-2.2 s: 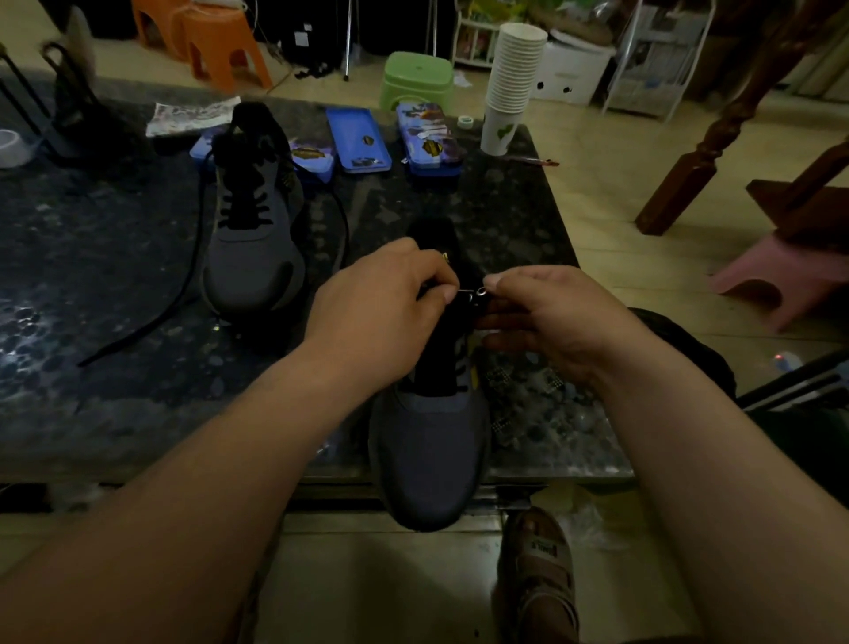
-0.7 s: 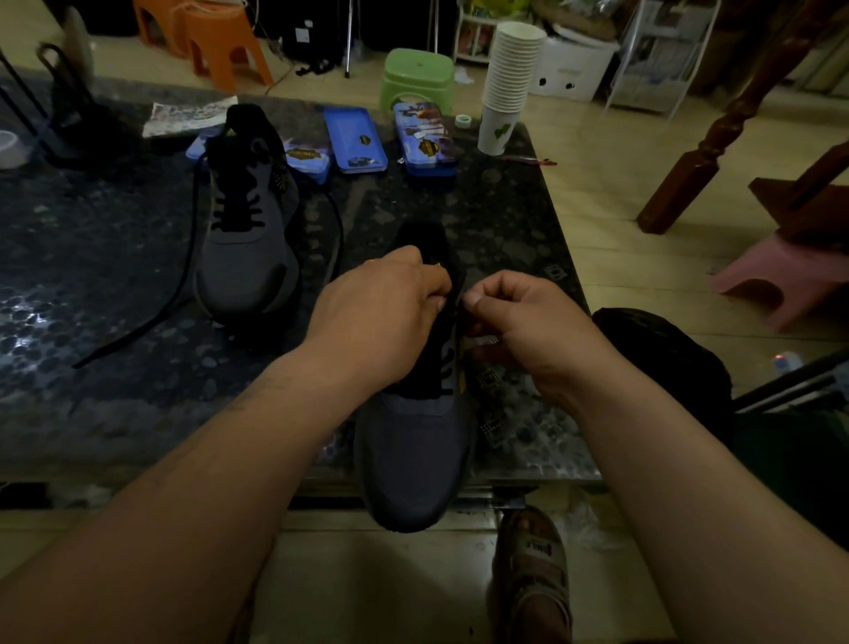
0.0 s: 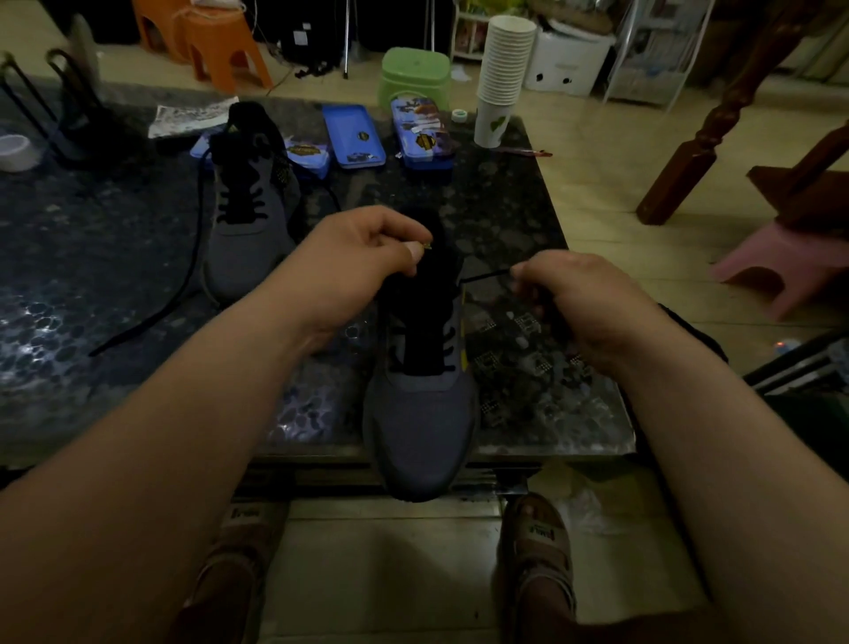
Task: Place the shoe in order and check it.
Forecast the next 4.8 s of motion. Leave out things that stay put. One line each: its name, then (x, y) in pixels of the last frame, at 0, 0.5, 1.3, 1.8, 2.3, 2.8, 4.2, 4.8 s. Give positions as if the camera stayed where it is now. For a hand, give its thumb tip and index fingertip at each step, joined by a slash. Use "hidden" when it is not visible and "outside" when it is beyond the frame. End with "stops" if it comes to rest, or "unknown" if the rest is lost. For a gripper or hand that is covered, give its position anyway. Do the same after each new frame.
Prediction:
gray and black sneaker: (423, 356) (416, 350) (416, 378) (427, 391) (419, 383) (414, 383) (415, 352) (413, 353)
black shoelace: (444, 295) (455, 296) (493, 293) (501, 285) (513, 285) (487, 332) (443, 297) (414, 293)
left hand: (415, 247)/(428, 242) (418, 282)/(431, 248) (525, 306)/(527, 280) (502, 280)/(505, 291) (494, 276)/(516, 249) (497, 297)/(510, 267) (403, 245)/(383, 268) (373, 261)/(388, 268)
right hand: (513, 269)/(511, 292) (496, 289)/(500, 297) (512, 251)/(469, 261) (512, 251)/(481, 286) (554, 208)/(499, 246) (487, 204)/(438, 256) (466, 231)/(454, 236) (419, 247)/(415, 248)

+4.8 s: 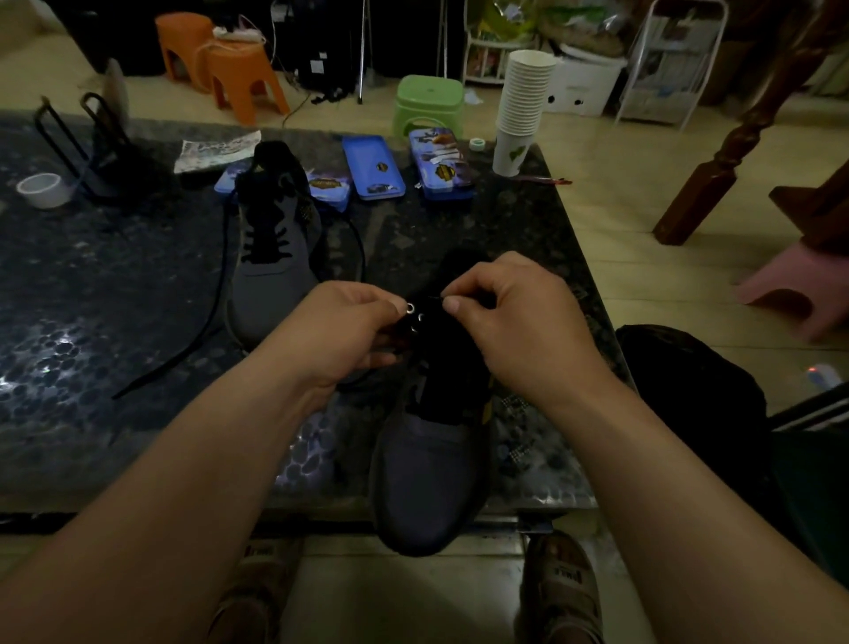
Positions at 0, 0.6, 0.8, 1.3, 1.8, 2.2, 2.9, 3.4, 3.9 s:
gray and black sneaker: (440, 398) (443, 399) (442, 399) (439, 401) (446, 397) (445, 396) (471, 399) (471, 396) (471, 404)
black shoelace: (443, 339) (441, 347) (439, 347) (433, 339) (444, 343) (426, 324) (443, 344) (425, 331) (390, 365)
left hand: (400, 304)/(416, 312) (409, 305)/(418, 314) (410, 303)/(419, 316) (410, 299)/(412, 317) (402, 296)/(394, 314) (341, 298)/(325, 325) (420, 341)/(403, 338) (379, 337)/(366, 359) (375, 312)/(401, 285)
right hand: (448, 292)/(444, 293) (433, 296)/(433, 302) (437, 294)/(436, 299) (438, 292)/(433, 287) (491, 265)/(479, 243) (488, 304)/(504, 304) (500, 323)/(503, 301) (471, 359)/(511, 336) (415, 407)/(396, 420)

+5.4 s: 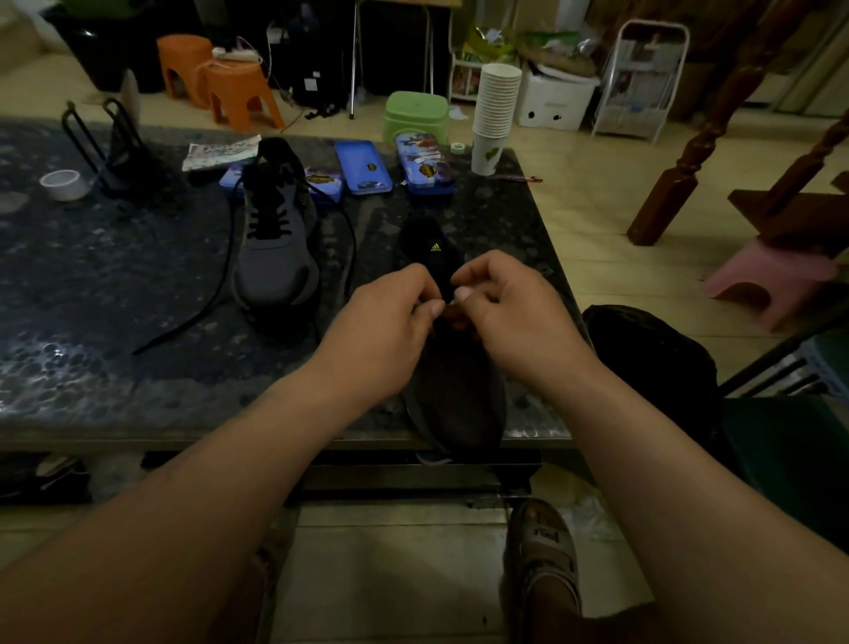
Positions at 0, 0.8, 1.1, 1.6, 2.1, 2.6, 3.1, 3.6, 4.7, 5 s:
black shoelace: (446, 308) (443, 286) (438, 289) (440, 283) (447, 298) (445, 299) (440, 297) (443, 292) (451, 279) (439, 291)
left hand: (434, 303)/(435, 308) (433, 249)/(434, 249) (437, 254)/(435, 255) (433, 240)/(435, 247) (447, 262)/(449, 269) (453, 257)/(453, 265) (432, 252)/(434, 263) (441, 246)/(440, 258) (390, 258)/(387, 237) (396, 278)/(386, 279)
right hand: (465, 285)/(458, 279) (480, 264)/(481, 291) (463, 256)/(463, 277) (454, 253)/(456, 279) (474, 268)/(466, 272) (468, 264)/(468, 273) (469, 271)/(457, 274) (463, 252)/(456, 276) (502, 228)/(500, 248) (475, 256)/(481, 280)

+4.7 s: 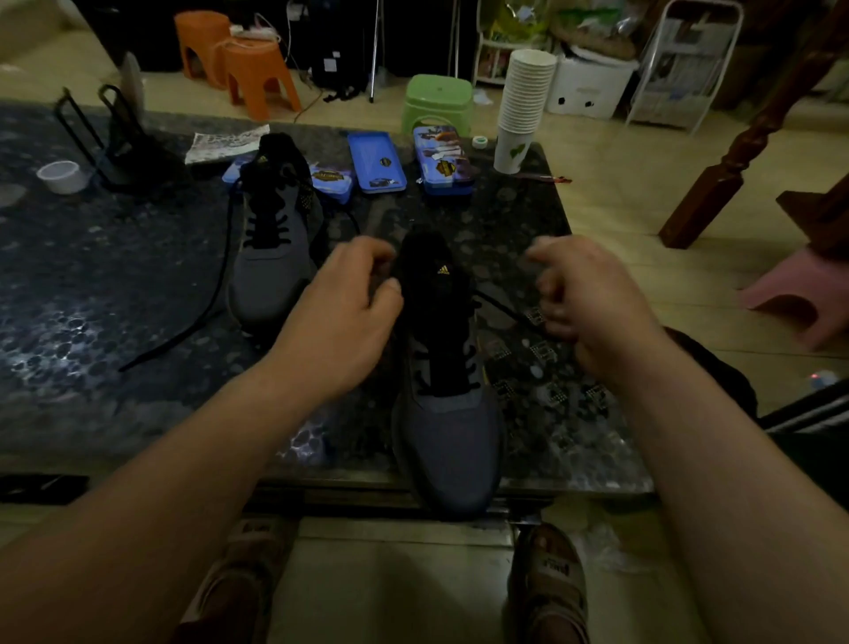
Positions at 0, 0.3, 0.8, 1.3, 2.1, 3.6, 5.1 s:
gray and black sneaker: (446, 374) (446, 374) (443, 364) (444, 366) (444, 365) (450, 352) (450, 354)
black shoelace: (464, 308) (450, 321) (454, 308) (474, 305) (475, 308) (458, 327) (456, 339)
left hand: (395, 284)/(393, 257) (401, 305)/(391, 304) (374, 254)/(375, 290) (450, 302)/(444, 276) (432, 270)/(432, 248) (431, 355)/(440, 343) (436, 377)/(441, 367)
right hand: (527, 253)/(523, 276) (494, 283)/(499, 311) (552, 294)/(555, 306) (542, 288)/(536, 300) (545, 287)/(544, 298) (486, 362)/(473, 345) (473, 372)/(476, 369)

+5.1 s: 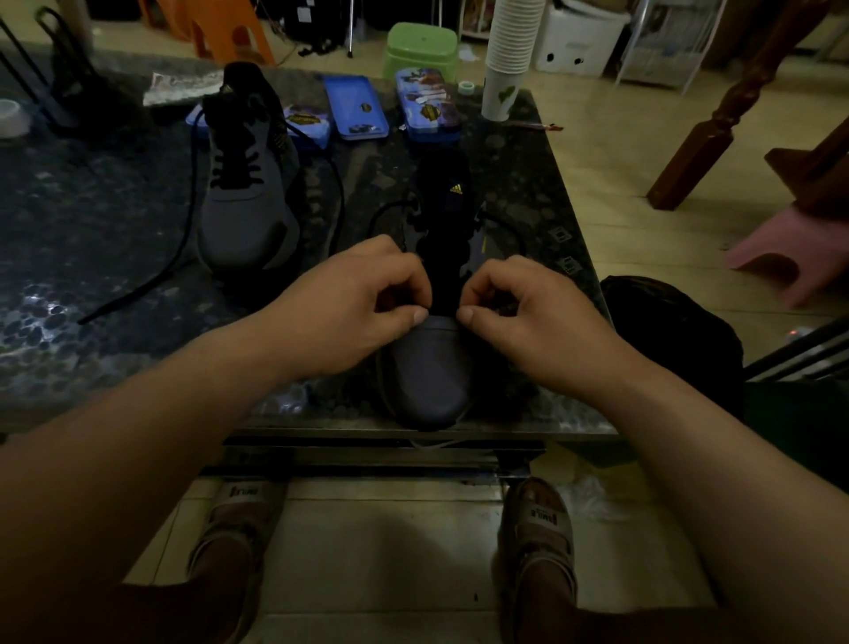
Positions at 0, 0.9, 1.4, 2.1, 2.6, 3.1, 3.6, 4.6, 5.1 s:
black shoelace: (444, 276) (442, 267) (440, 269) (446, 268) (446, 259) stops
left hand: (423, 317)/(428, 305) (409, 285)/(412, 272) (412, 287)/(419, 277) (419, 282)/(414, 287) (422, 273)/(425, 259) (434, 261)/(430, 258) (420, 272)/(433, 258) (422, 259)/(421, 253) (419, 257)/(409, 250)
right hand: (462, 312)/(466, 308) (475, 292)/(475, 286) (466, 292)/(468, 285) (478, 282)/(479, 289) (469, 273)/(469, 264) (471, 267)/(476, 263) (466, 270)/(463, 256) (462, 267)/(468, 262) (478, 266)/(486, 263)

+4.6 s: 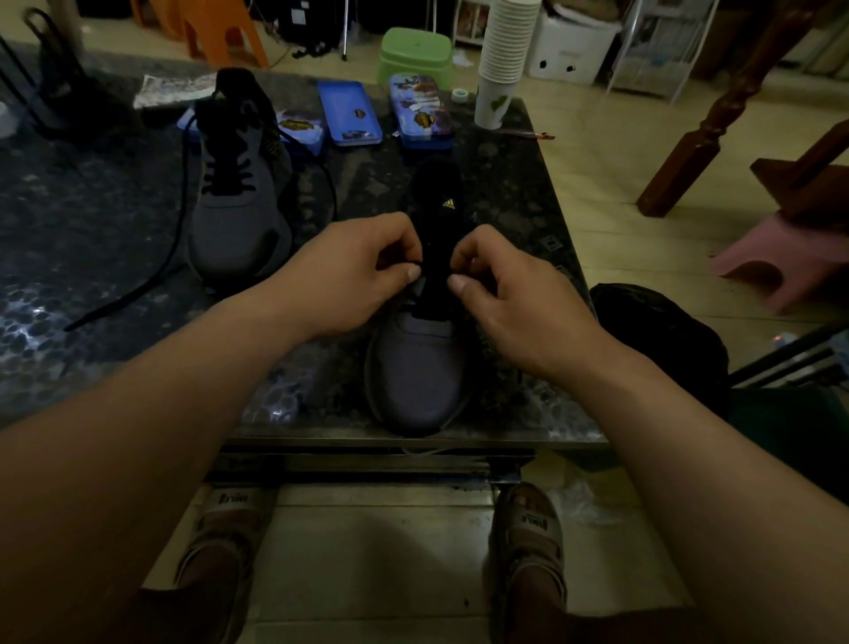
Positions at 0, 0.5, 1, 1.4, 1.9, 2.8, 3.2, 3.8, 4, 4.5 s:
left hand: (415, 269)/(414, 263) (412, 266)/(402, 260) (427, 281)/(395, 280) (414, 240)/(398, 248) (424, 239)/(412, 247) (418, 233)/(408, 246) (425, 243)/(410, 255) (431, 252)/(414, 260) (423, 250)/(415, 261) (425, 248)/(412, 251)
right hand: (455, 278)/(461, 273) (471, 276)/(478, 273) (449, 283)/(469, 290) (462, 243)/(471, 259) (452, 245)/(464, 263) (459, 248)/(453, 269) (460, 251)/(462, 266) (460, 253)/(467, 267) (463, 252)/(465, 266) (469, 252)/(468, 264)

